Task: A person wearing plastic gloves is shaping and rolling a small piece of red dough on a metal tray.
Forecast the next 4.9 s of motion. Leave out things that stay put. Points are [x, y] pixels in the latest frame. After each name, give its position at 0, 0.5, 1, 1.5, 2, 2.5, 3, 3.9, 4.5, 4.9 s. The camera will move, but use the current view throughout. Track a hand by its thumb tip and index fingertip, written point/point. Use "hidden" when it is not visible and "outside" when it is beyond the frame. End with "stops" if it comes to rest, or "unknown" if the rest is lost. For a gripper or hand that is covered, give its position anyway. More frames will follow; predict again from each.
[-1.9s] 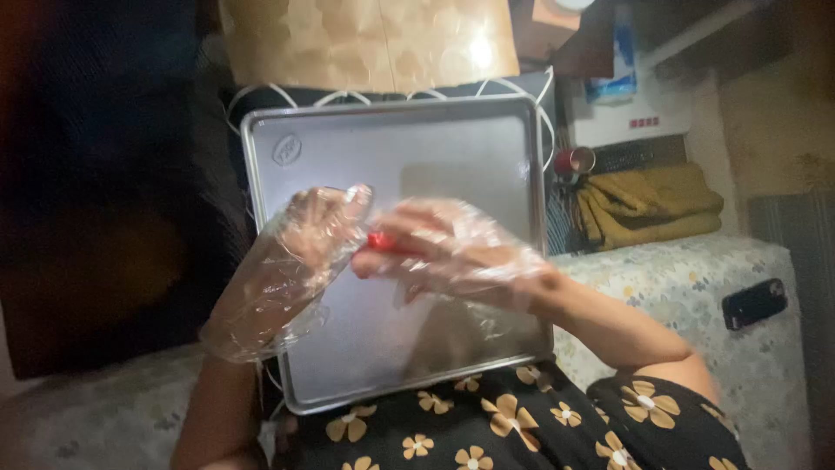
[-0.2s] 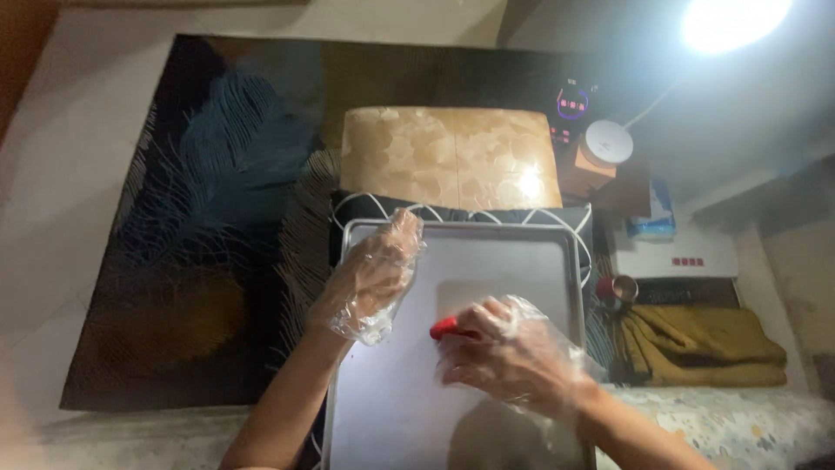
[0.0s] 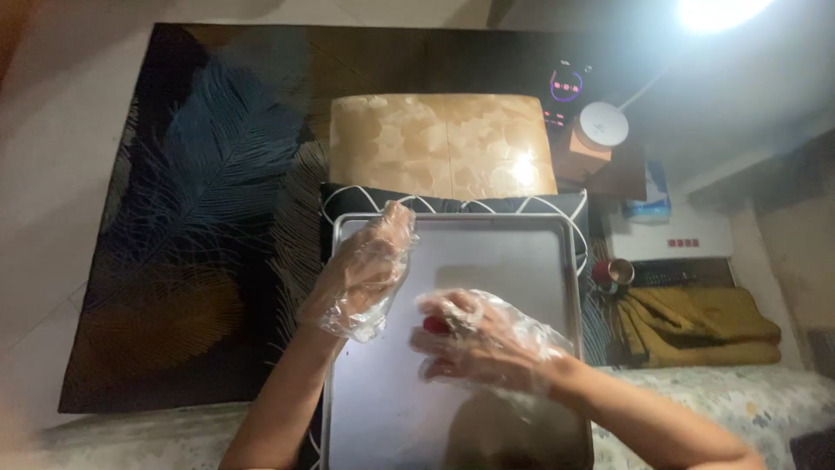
small lump of red dough: [437, 325] [462, 332] hidden hidden hidden hidden hidden hidden [449, 294] [459, 315]
left hand: [379, 236]/[387, 232] [390, 237]/[398, 236] [391, 231]/[400, 232] [385, 228]/[393, 230] [408, 237]/[401, 247] [415, 236]/[399, 235] [404, 242]/[396, 243] [368, 211]/[367, 210] [360, 210]/[368, 207] [360, 213]/[371, 207]
right hand: [421, 372]/[417, 342] [455, 306]/[462, 317] [425, 348]/[444, 322] [454, 337]/[458, 331] [422, 341]/[436, 332] [459, 356]/[470, 346] [438, 334]/[440, 319] [436, 338]/[445, 333] [432, 363]/[441, 320] [407, 358]/[415, 327]

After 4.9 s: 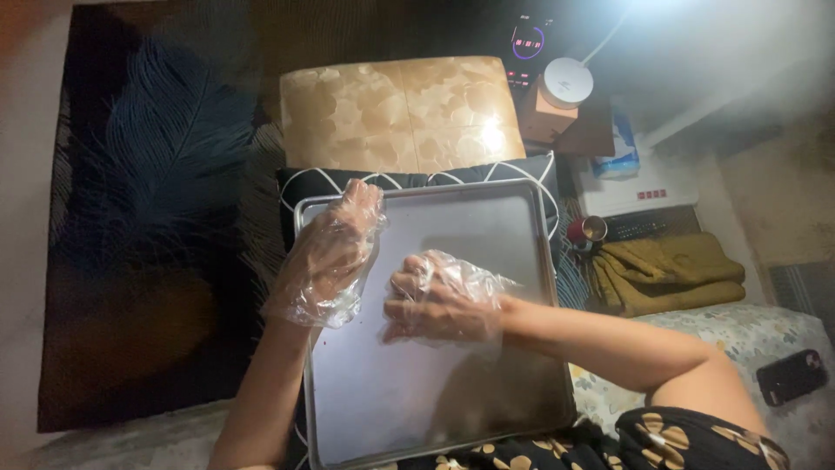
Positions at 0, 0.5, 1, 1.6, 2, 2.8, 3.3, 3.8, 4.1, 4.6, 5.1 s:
small lump of red dough: [427, 300] [445, 330] [434, 318] [423, 306] hidden hidden [419, 314] [438, 315] [451, 315] [439, 315] [428, 314]
left hand: [316, 201]/[327, 193] [325, 209]/[338, 197] [332, 218]/[346, 201] [355, 231]/[369, 208] [364, 240]/[379, 212] [369, 231]/[383, 204] [365, 231]/[377, 210] [368, 225]/[376, 206] [368, 228]/[384, 201] [370, 231]/[386, 197] [366, 231]/[385, 209]
right hand: [380, 348]/[387, 314] [435, 326]/[433, 341] [389, 324]/[406, 312] [408, 369]/[392, 313] [381, 348]/[389, 322] [373, 354]/[379, 334] [402, 358]/[421, 313] [383, 362]/[388, 341] [429, 335]/[417, 330] [391, 355]/[385, 317] [431, 347]/[419, 304]

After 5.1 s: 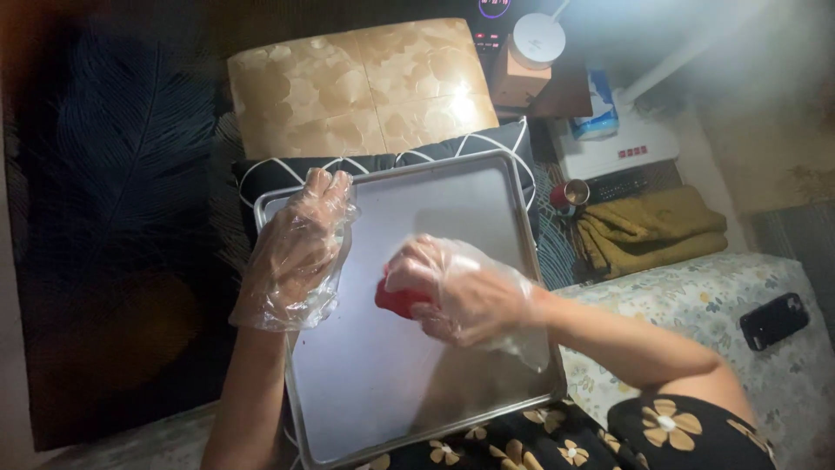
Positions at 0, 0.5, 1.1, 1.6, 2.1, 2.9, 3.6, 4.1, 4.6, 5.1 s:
small lump of red dough: [399, 296] hidden hidden [415, 283] hidden hidden [397, 287] [367, 291] [391, 292] hidden
left hand: [332, 215]/[350, 190] [328, 221]/[353, 180] [330, 221]/[351, 198] [327, 218]/[342, 194] [332, 208]/[347, 188] [328, 219]/[352, 187] [332, 216]/[351, 187] [333, 227]/[356, 183] [331, 222]/[353, 185] [333, 225]/[347, 171]
right hand: [403, 330]/[389, 287] [346, 324]/[370, 305] [395, 316]/[392, 306] [377, 299]/[398, 294] [396, 303]/[403, 292] [382, 356]/[362, 321] [388, 350]/[391, 310] [349, 298]/[347, 269] [387, 365]/[372, 301] [359, 307]/[376, 308]

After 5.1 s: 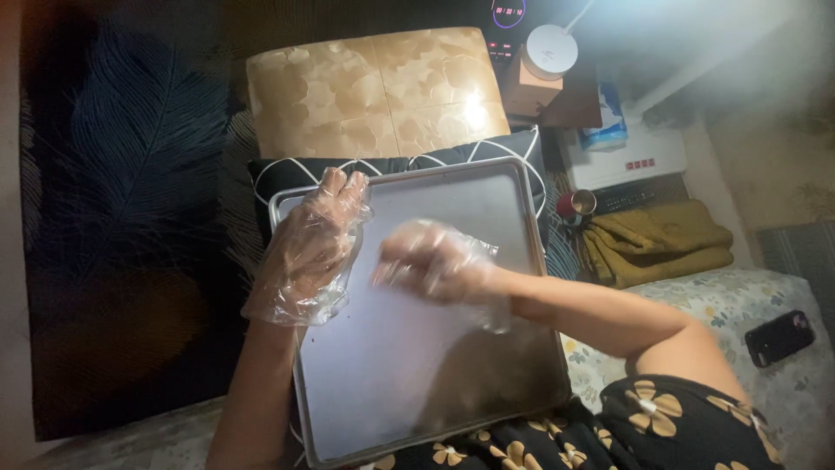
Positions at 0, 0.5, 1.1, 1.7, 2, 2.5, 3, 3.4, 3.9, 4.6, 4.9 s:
small lump of red dough: hidden hidden hidden [394, 297] [408, 282] [401, 289] [420, 279] [418, 275] [419, 280] stops
left hand: [347, 223]/[363, 171] [339, 214]/[365, 189] [341, 222]/[371, 189] [340, 221]/[366, 183] [341, 212]/[353, 209] [376, 225]/[367, 181] [421, 304]/[418, 271] [402, 284]/[405, 273] [392, 298]/[393, 293] [385, 285]/[394, 278] [398, 289]/[387, 291]
right hand: [372, 304]/[389, 305] [414, 323]/[414, 302] [385, 334]/[400, 292] [370, 325]/[378, 294] [383, 337]/[408, 274] [405, 288]/[409, 275] [408, 292]/[408, 263] [417, 287]/[416, 251] [420, 282]/[419, 273] [448, 291]/[420, 260] [445, 276]/[413, 255]

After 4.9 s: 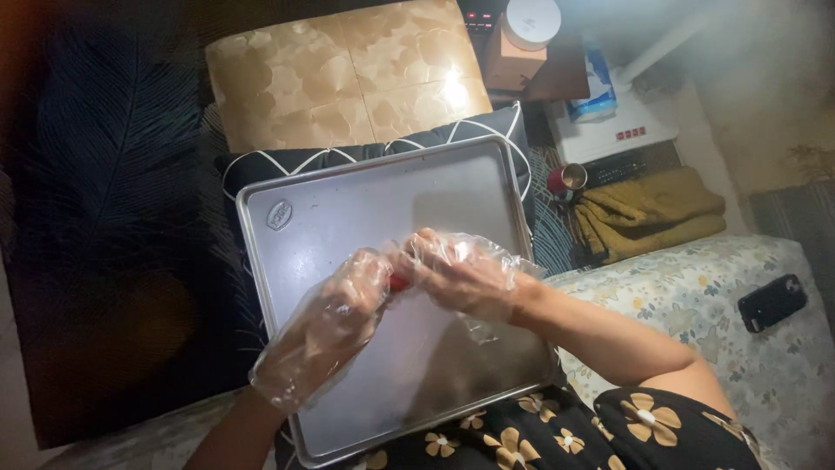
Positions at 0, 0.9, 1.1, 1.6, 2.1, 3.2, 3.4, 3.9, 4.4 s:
small lump of red dough: [398, 279] [391, 281] [397, 271] [380, 277] [388, 269] [395, 284] [396, 287] [382, 285] [396, 278]
left hand: [379, 286]/[368, 289] [369, 305]/[381, 291] [371, 285]/[382, 280] [392, 291]/[388, 287] [391, 279]/[387, 263] [327, 294]/[344, 242] [344, 298]/[346, 246] [359, 298]/[359, 253] [377, 308]/[388, 268]
right hand: [426, 270]/[391, 251] [422, 235]/[410, 236] [409, 255]/[402, 247] [422, 270]/[414, 262] [403, 276]/[399, 258] [372, 313]/[359, 298] [390, 310]/[380, 251] [379, 285]/[378, 266] [422, 277]/[415, 253]

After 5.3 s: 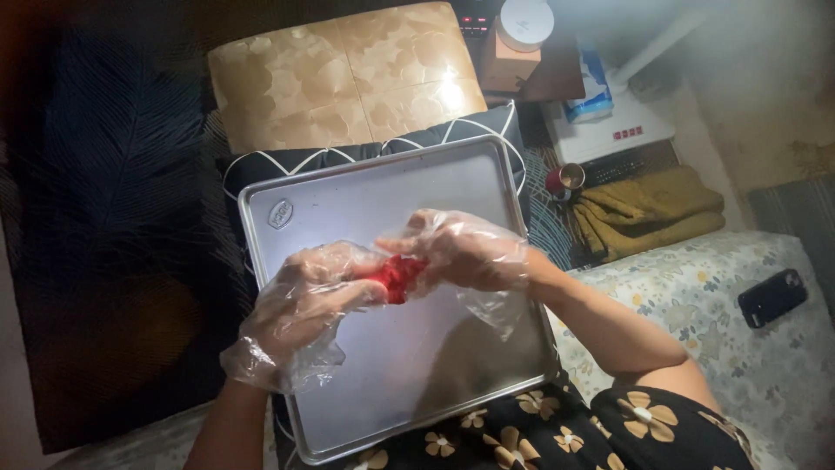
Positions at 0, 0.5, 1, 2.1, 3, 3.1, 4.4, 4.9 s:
left hand: [338, 273]/[345, 253] [391, 287]/[389, 282] [321, 267]/[339, 236] [327, 270]/[346, 249] [340, 253]/[353, 235] [338, 253]/[354, 235] [337, 266]/[341, 240] [337, 252]/[342, 225]
right hand: [408, 266]/[394, 255] [414, 259]/[397, 258] [373, 357]/[351, 307] [392, 293]/[380, 261] [369, 295]/[375, 284] [390, 284]/[386, 281] [359, 326]/[368, 280] [390, 279]/[371, 282]

